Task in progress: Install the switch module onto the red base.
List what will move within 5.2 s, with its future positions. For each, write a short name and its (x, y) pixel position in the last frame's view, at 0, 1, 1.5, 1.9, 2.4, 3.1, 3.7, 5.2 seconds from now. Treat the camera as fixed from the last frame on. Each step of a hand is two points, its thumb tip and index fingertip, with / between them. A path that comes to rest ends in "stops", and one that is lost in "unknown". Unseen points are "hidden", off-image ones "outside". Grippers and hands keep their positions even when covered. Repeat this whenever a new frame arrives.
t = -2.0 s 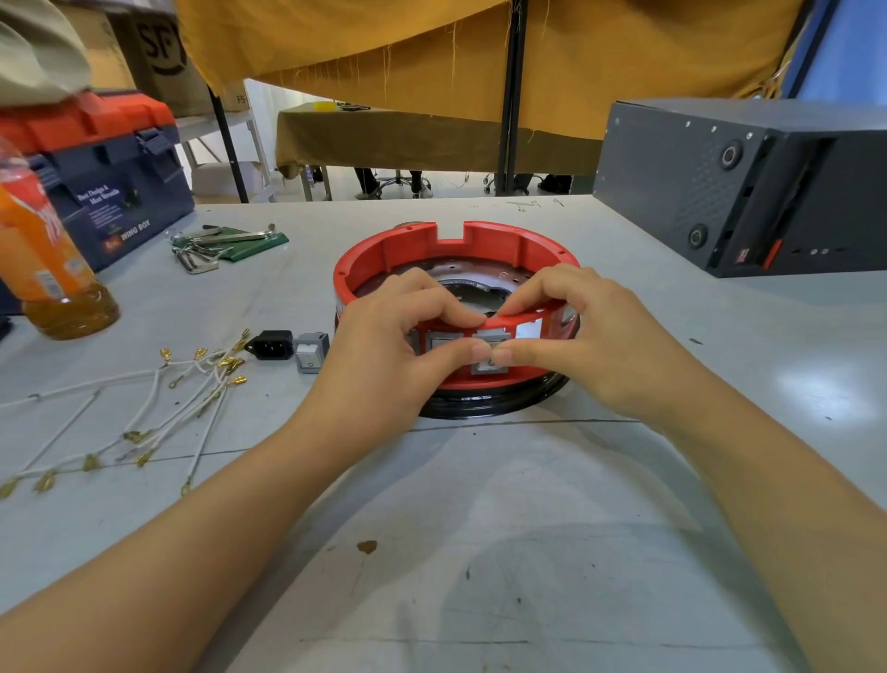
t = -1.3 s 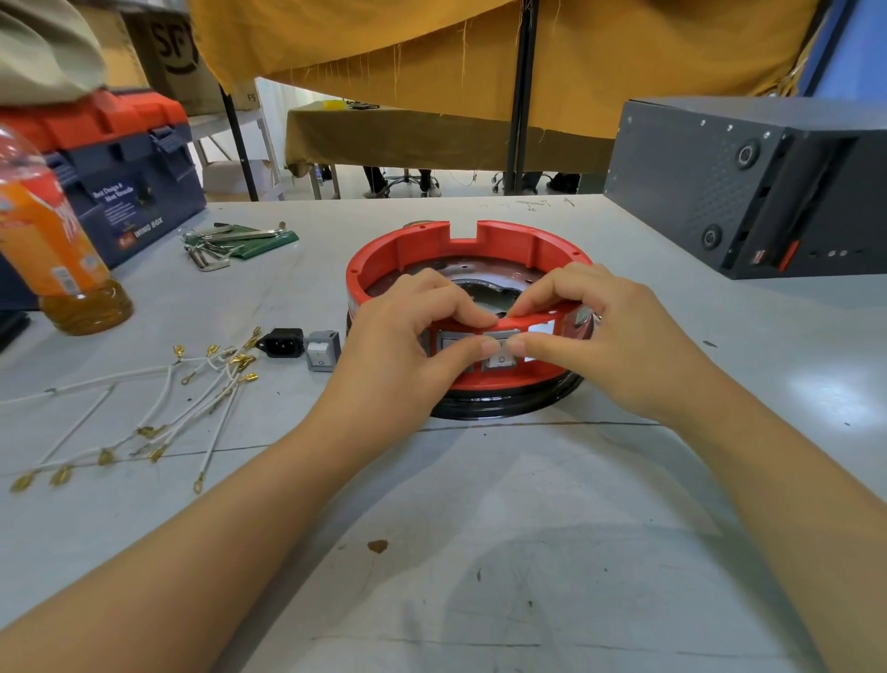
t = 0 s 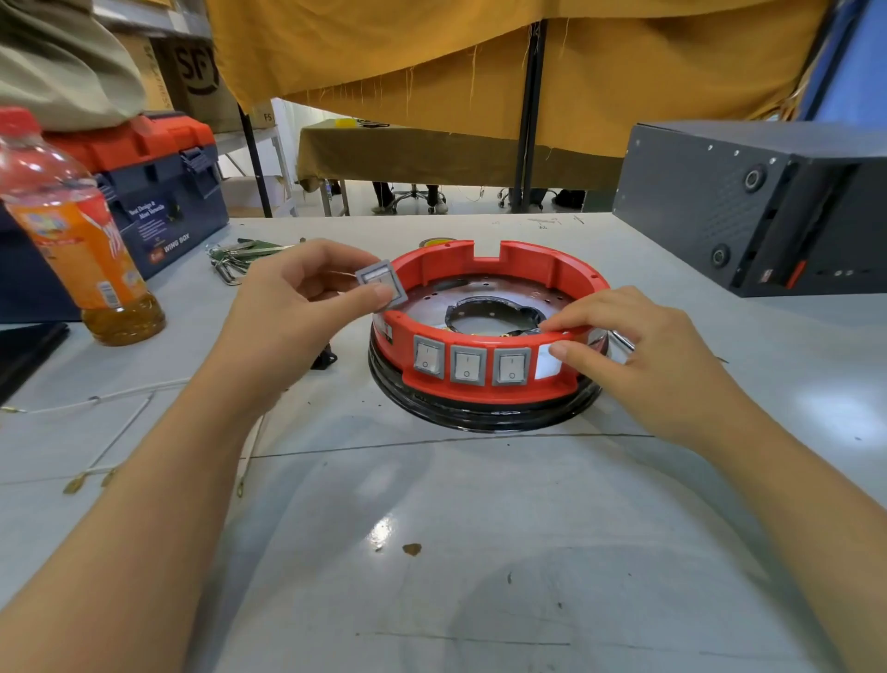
grey rocker switch module: (381, 286) (534, 363) (562, 373) (558, 362) stops
left hand: (393, 285)/(384, 260) (528, 349)/(519, 336) (553, 387)/(539, 330) (555, 383)/(540, 325) (563, 376)/(538, 327) (561, 380)/(539, 328) (551, 366)/(537, 324) (532, 370)/(525, 321)
right hand: (550, 343)/(535, 323) (527, 366)/(523, 333) (553, 384)/(554, 358) (548, 382)/(543, 358) (544, 376)/(548, 358) (553, 374)/(550, 361) (539, 360)/(526, 319) (536, 349)/(526, 319)

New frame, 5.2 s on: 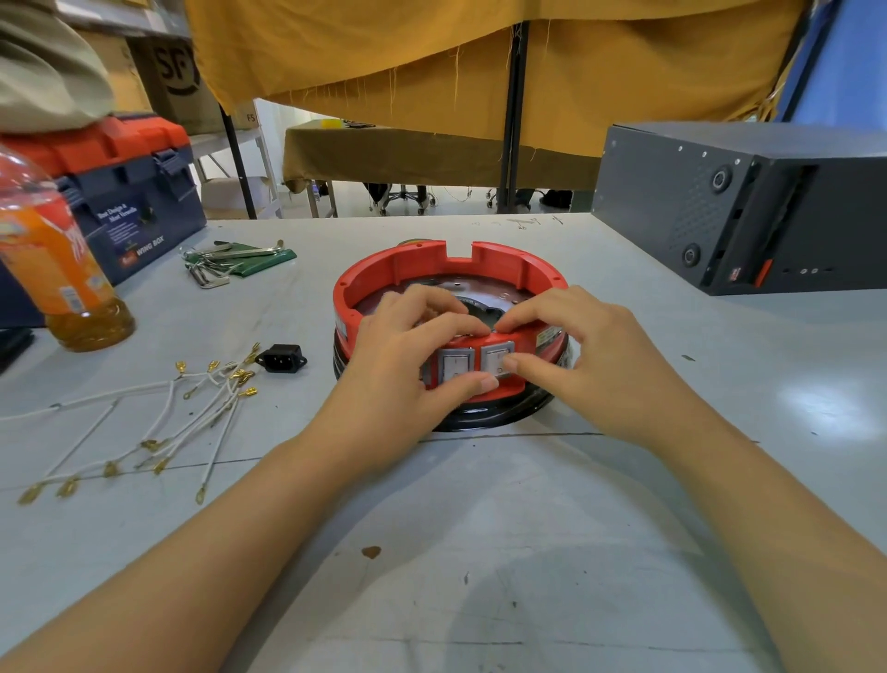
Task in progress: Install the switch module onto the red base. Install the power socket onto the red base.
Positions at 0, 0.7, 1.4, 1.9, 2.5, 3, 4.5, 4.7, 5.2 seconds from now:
round red base with black rim: (452, 332) (453, 334) (477, 366) (464, 382) (458, 400) (443, 443) (449, 439) stops
grey rocker switch module: (498, 359) (497, 367) (489, 422) (489, 422) (489, 422) (489, 422) hidden hidden hidden
black power socket: (281, 358) (281, 358) (281, 358) (295, 357) (318, 269) (401, 252) (421, 281) stops
left hand: (494, 371)/(488, 322) (459, 358)/(459, 336) (267, 318)/(292, 296) (303, 360)/(314, 333) (332, 289)/(326, 251) (392, 263)/(406, 236) (407, 271)/(421, 266) stops
right hand: (499, 349)/(489, 320) (497, 348)/(496, 335) (557, 331)/(540, 278) (549, 332)/(525, 291) (567, 349)/(528, 307) (575, 379)/(525, 342) (433, 278)/(411, 268) stops

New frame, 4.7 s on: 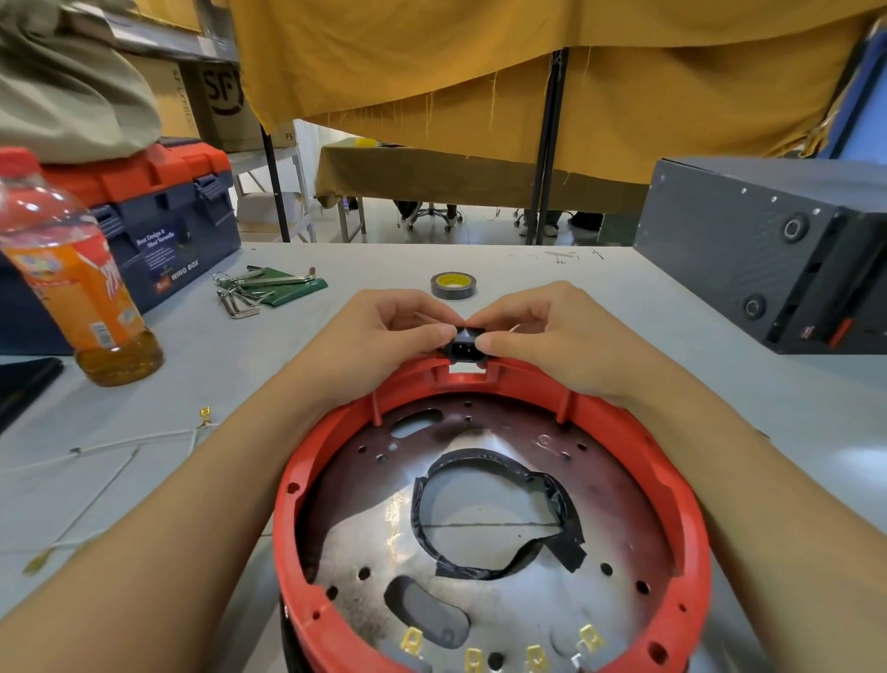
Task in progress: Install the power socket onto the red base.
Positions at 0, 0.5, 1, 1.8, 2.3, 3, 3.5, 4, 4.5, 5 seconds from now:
left hand: (451, 328)/(464, 326) (449, 330)/(462, 323) (449, 327)/(463, 319) (452, 329)/(463, 328) (453, 328)/(464, 327) (455, 333)/(464, 335) (456, 333)/(465, 329) (452, 334)/(463, 326) (457, 361)/(460, 330) (458, 359)/(464, 329)

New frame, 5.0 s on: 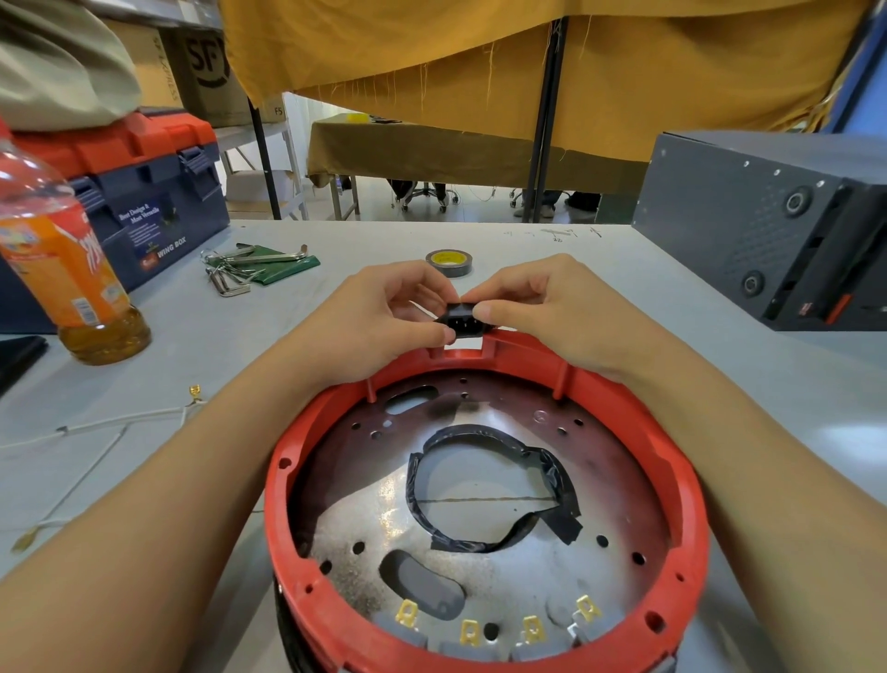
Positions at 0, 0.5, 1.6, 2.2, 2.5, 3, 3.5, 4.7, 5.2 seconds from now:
left hand: (453, 335)/(460, 303) (449, 324)/(462, 303) (446, 305)/(462, 303) (442, 294)/(448, 312) (445, 295)/(450, 309) (447, 299)/(453, 307) (446, 306)/(454, 307) (460, 329)/(447, 312) (458, 329)/(457, 304)
right hand: (473, 306)/(456, 298) (475, 314)/(459, 303) (475, 315)/(457, 306) (454, 328)/(464, 309) (452, 328)/(465, 308) (455, 327)/(467, 309) (456, 329)/(472, 314) (482, 307)/(460, 296) (486, 316)/(462, 290)

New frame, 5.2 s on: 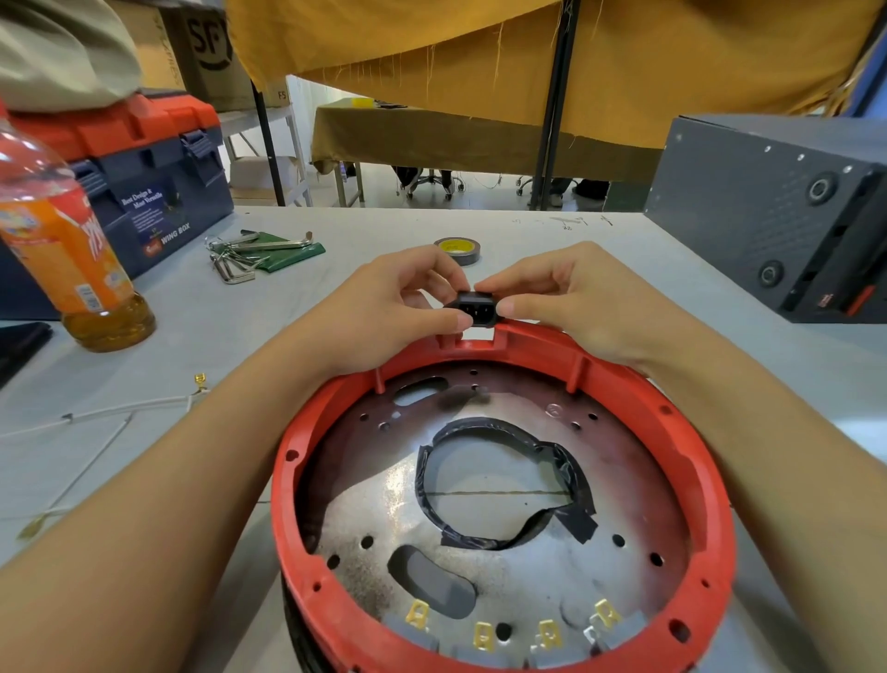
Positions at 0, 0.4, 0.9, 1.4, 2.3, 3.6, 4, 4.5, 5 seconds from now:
left hand: (468, 318)/(468, 293) (467, 316)/(468, 289) (472, 322)/(464, 301) (462, 293)/(463, 299) (473, 299)/(475, 316) (465, 339)/(462, 309) (464, 338)/(461, 310) (451, 343)/(444, 322) (454, 343)/(441, 324)
right hand: (497, 305)/(473, 279) (497, 305)/(472, 279) (489, 317)/(473, 293) (485, 314)/(473, 297) (472, 310)/(452, 293) (473, 304)/(454, 295) (457, 322)/(465, 300) (465, 325)/(464, 301) (466, 321)/(463, 299)

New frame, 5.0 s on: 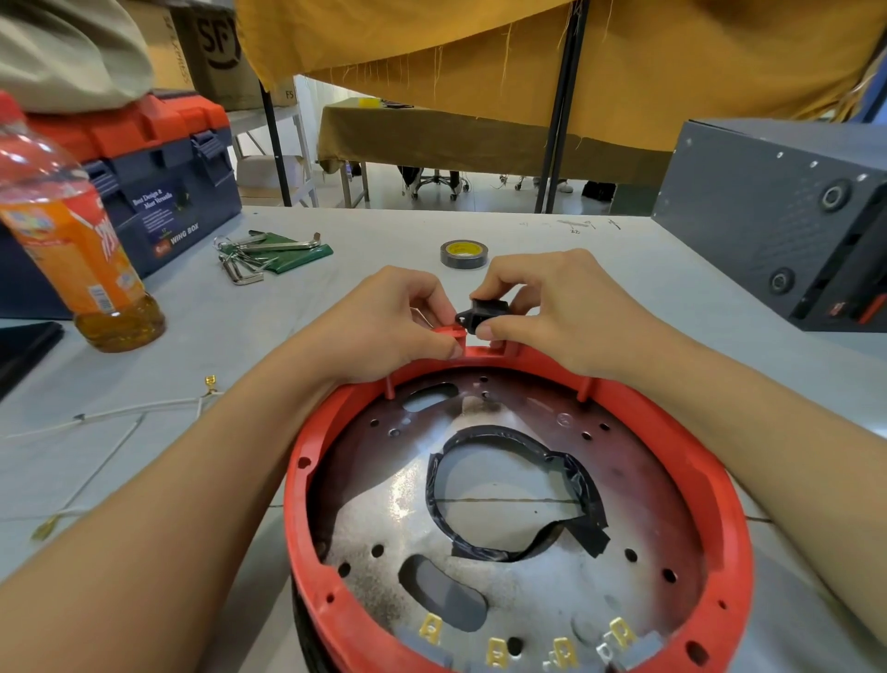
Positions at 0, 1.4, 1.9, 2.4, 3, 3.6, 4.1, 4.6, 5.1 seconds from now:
round red base with black rim: (517, 512) (513, 512) (513, 512) (510, 513) (506, 511) (506, 511) (503, 514) stops
black power socket: (482, 315) (492, 321) (495, 326) (488, 333) stops
left hand: (464, 348)/(451, 329) (487, 320)/(468, 303) (479, 322)/(497, 309) (463, 332)/(495, 317) (487, 353)/(499, 314) (495, 352)/(494, 320) (485, 362)/(492, 323) (494, 351)/(489, 326) (493, 351)/(483, 326)
right hand: (476, 327)/(474, 305) (492, 336)/(460, 291) (523, 342)/(496, 312) (513, 346)/(493, 322) (509, 359)/(491, 311) (525, 341)/(492, 327) (525, 344)/(493, 337) (513, 349)/(499, 327) (511, 344)/(497, 324)

